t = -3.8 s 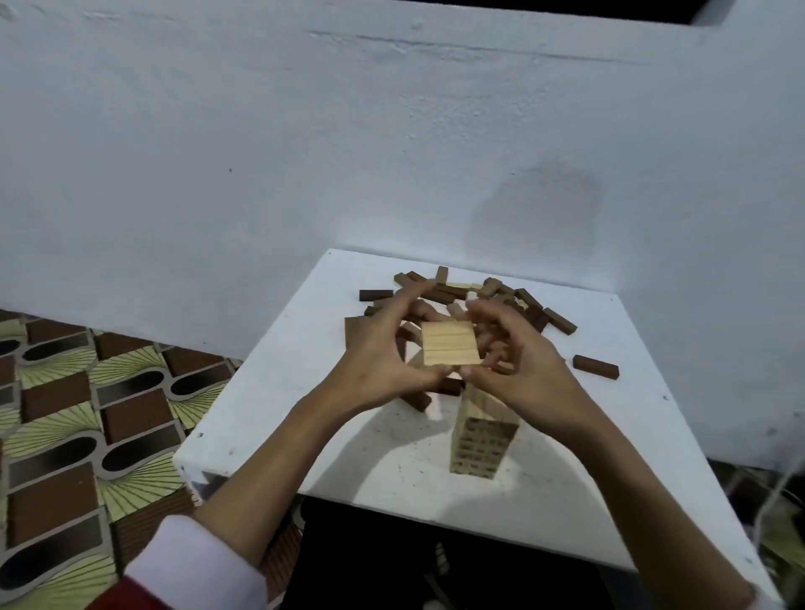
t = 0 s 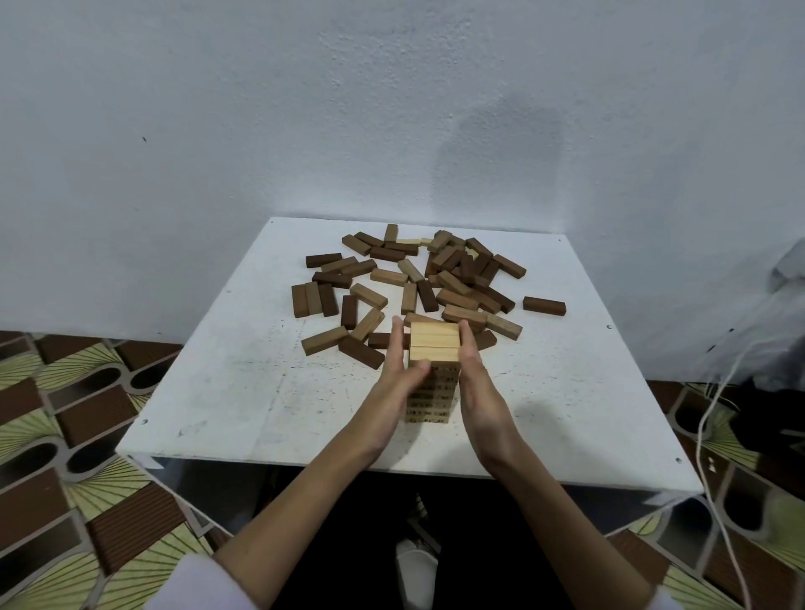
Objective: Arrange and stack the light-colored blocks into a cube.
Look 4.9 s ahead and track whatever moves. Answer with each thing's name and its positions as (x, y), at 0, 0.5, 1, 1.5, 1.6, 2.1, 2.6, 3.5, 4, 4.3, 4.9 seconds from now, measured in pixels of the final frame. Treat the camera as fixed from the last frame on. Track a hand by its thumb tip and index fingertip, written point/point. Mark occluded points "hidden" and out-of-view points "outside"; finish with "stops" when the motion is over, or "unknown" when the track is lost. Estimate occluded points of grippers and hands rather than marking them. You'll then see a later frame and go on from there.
left hand: (428, 346)/(408, 312) (422, 365)/(413, 312) (423, 362)/(412, 311) (427, 364)/(414, 313) (426, 364)/(413, 314) (424, 362)/(412, 312) (422, 377)/(409, 313) (381, 258)/(397, 247) (402, 245)/(403, 246) (402, 246)/(401, 244) (396, 241)/(406, 225)
right hand: (464, 346)/(447, 316) (442, 359)/(457, 316) (443, 360)/(457, 316) (444, 365)/(457, 319) (445, 366)/(458, 318) (446, 362)/(458, 319) (455, 364)/(464, 317) (490, 249)/(476, 248) (464, 264)/(456, 258) (471, 235)/(463, 235) (461, 265)/(471, 242)

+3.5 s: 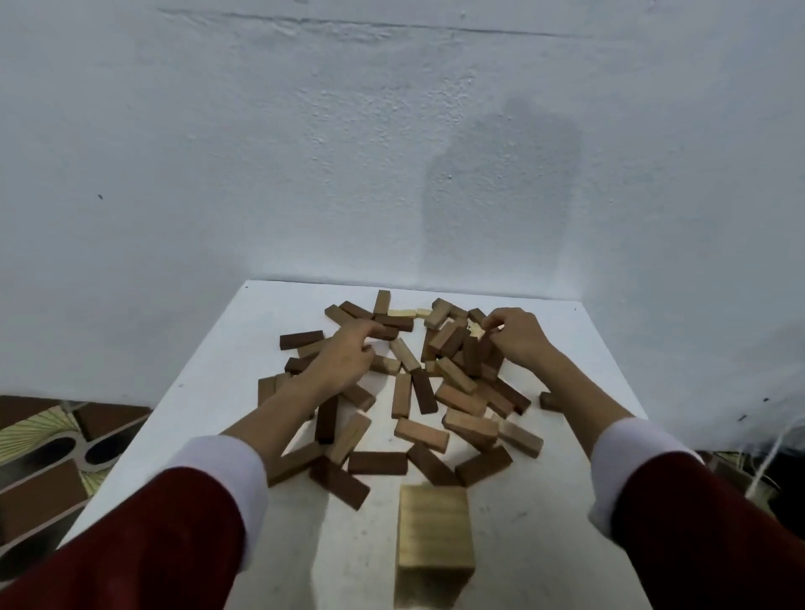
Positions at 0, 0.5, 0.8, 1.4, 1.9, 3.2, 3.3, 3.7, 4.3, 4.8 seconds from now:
light wooden block: (401, 313) (407, 310) (405, 308) (401, 302) (397, 297) (273, 511) (258, 537) (249, 543) (264, 538) (260, 545)
light wooden block: (475, 328) (467, 338) (470, 312) (470, 329) (458, 298) (290, 517) (270, 544) (275, 537) stops
light wooden block: hidden hidden (471, 333) (468, 334) (468, 293) hidden hidden (298, 526) (295, 538) (294, 542)
left hand: (368, 345)/(388, 329) (395, 317)/(396, 317) (395, 318)/(394, 314) (387, 314)/(399, 296) (408, 314)/(408, 280) (291, 544)/(286, 529) (290, 566)/(291, 503) (274, 567)/(282, 485) (253, 544)/(262, 483) (277, 567)/(280, 481)
right hand: (498, 332)/(481, 329) (467, 344)/(457, 338) (475, 310)/(465, 308) (463, 341)/(474, 313) (458, 284)/(452, 294) (237, 524)/(254, 490) (271, 516)/(295, 488) (295, 515)/(308, 479) (314, 554)/(303, 513) (281, 574)/(300, 485)

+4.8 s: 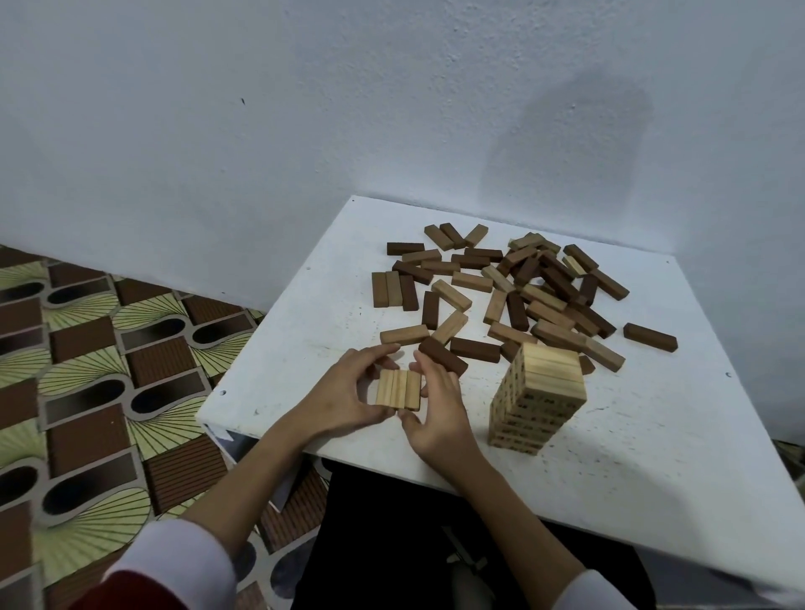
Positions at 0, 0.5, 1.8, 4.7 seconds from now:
light wooden block: (385, 387) (385, 389) (511, 347) (509, 355)
light wooden block: (399, 389) (399, 391) (550, 354) (540, 360)
light wooden block: (413, 390) (412, 394) (567, 357) (557, 364)
left hand: (394, 408)/(401, 345) (398, 409)/(403, 339) (559, 385)/(557, 272) (573, 359)/(548, 323)
right hand: (401, 410)/(414, 354) (397, 412)/(411, 352) (562, 388)/(574, 300) (584, 374)/(590, 325)

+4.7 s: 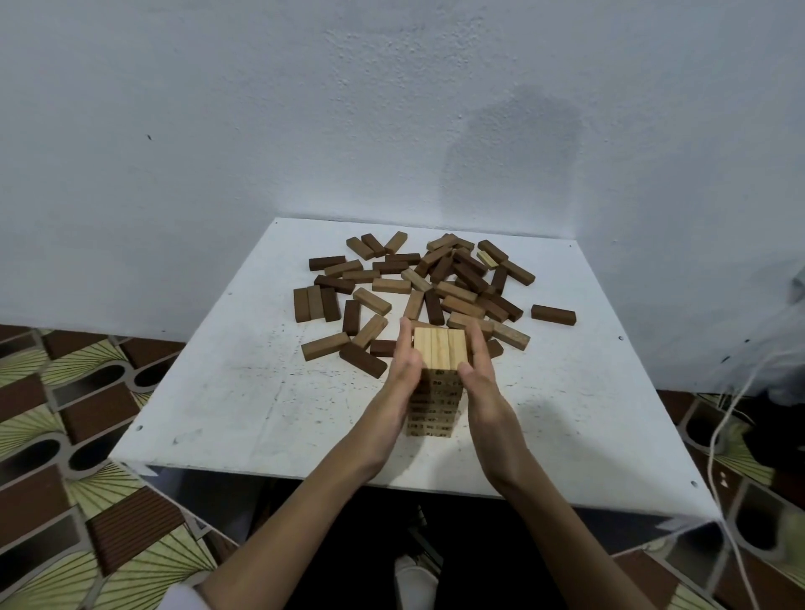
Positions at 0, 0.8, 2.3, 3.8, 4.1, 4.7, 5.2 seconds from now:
light wooden block: hidden hidden hidden (403, 242) (391, 263) (379, 286) (374, 289)
light wooden block: (487, 259) (487, 259) (483, 251) (490, 262) (499, 271) (493, 292) (489, 295)
left hand: (437, 340)/(429, 312) (435, 371)/(417, 312) (442, 246)/(453, 233) (391, 243)/(405, 237) (406, 259)/(404, 263) (392, 286)/(396, 284) (388, 296)/(399, 278)
right hand: (455, 352)/(467, 309) (447, 372)/(462, 314) (495, 253)/(482, 240) (484, 273)/(473, 280) (483, 281)/(479, 280) (476, 307)/(469, 304) (479, 297)/(481, 292)

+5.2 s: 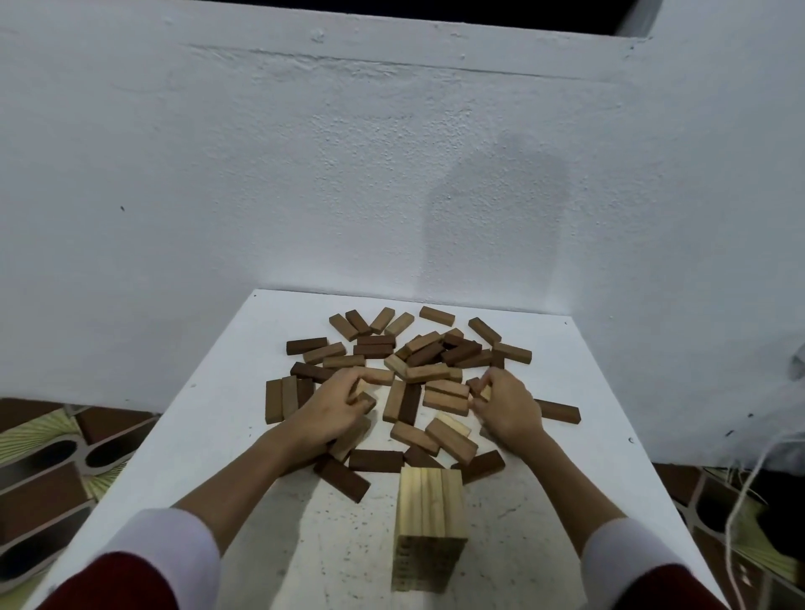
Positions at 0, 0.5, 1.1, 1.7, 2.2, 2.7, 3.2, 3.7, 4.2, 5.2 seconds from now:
light wooden block: (356, 390) (345, 386) (350, 360) (230, 454) (263, 542) (269, 539) (285, 555) (292, 547) stops
light wooden block: (453, 425) (451, 423) (435, 338) (241, 454) (277, 539) (286, 532) (287, 534) (292, 528) stops
light wooden block: (484, 394) (466, 412) (481, 322) (279, 399) (309, 509) (311, 522) (289, 514) stops
left hand: (372, 398)/(385, 377) (347, 405)/(361, 358) (382, 392)/(370, 329) (270, 481)/(263, 409) (293, 574)/(287, 500) (254, 541)/(274, 492) (284, 562)/(282, 482) (287, 558)/(282, 483) stops
right hand: (473, 393)/(475, 388) (441, 430)/(456, 413) (438, 334)/(442, 340) (243, 392)/(272, 367) (306, 509)/(306, 501) (339, 523)/(316, 489) (345, 533)/(312, 480) (343, 526)/(318, 484) (343, 527)/(318, 484) (327, 533)/(315, 489)

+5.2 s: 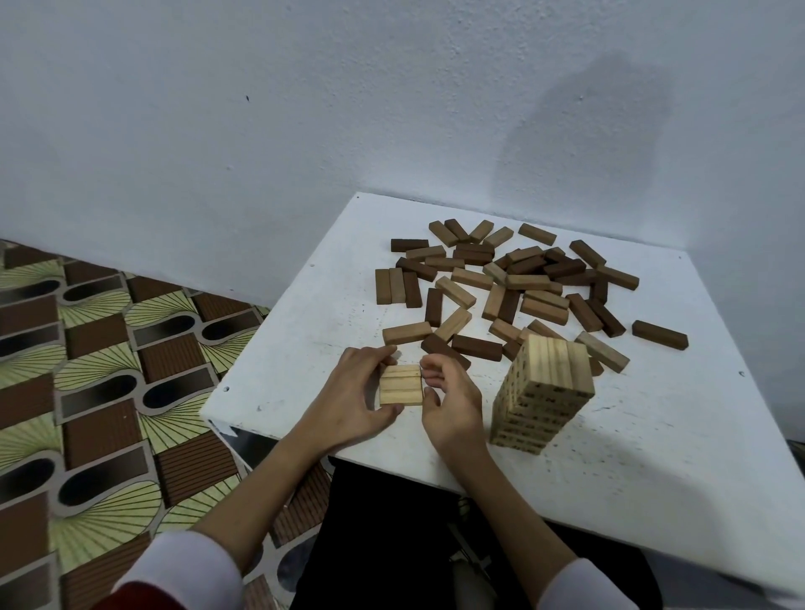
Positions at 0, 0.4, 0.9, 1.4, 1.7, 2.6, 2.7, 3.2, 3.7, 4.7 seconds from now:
light wooden block: (401, 397) (401, 398) (393, 366) (468, 293) (561, 355) (563, 375) (563, 375) (569, 375) (557, 370) (552, 370)
light wooden block: (401, 385) (401, 384) (389, 355) (463, 275) (559, 336) (561, 357) (561, 357) (567, 357) (555, 353) (552, 353)
light wooden block: (401, 371) (401, 371) (383, 346) (458, 258) (561, 318) (566, 340) (566, 340) (570, 341) (560, 339) (555, 337)
left hand: (402, 401)/(398, 346) (403, 402)/(398, 347) (397, 374)/(378, 319) (471, 317)/(450, 206) (559, 371)/(563, 260) (556, 390)/(556, 282) (557, 389)/(557, 281) (583, 404)/(534, 305) (541, 411)/(520, 322) (539, 390)/(523, 316)
right hand: (431, 395)/(423, 358) (432, 393)/(423, 358) (402, 361)/(400, 334) (473, 301)/(465, 225) (567, 366)/(565, 292) (559, 388)/(566, 308) (558, 388)/(565, 307) (558, 386)/(593, 311) (551, 388)/(586, 325) (554, 385)/(579, 325)

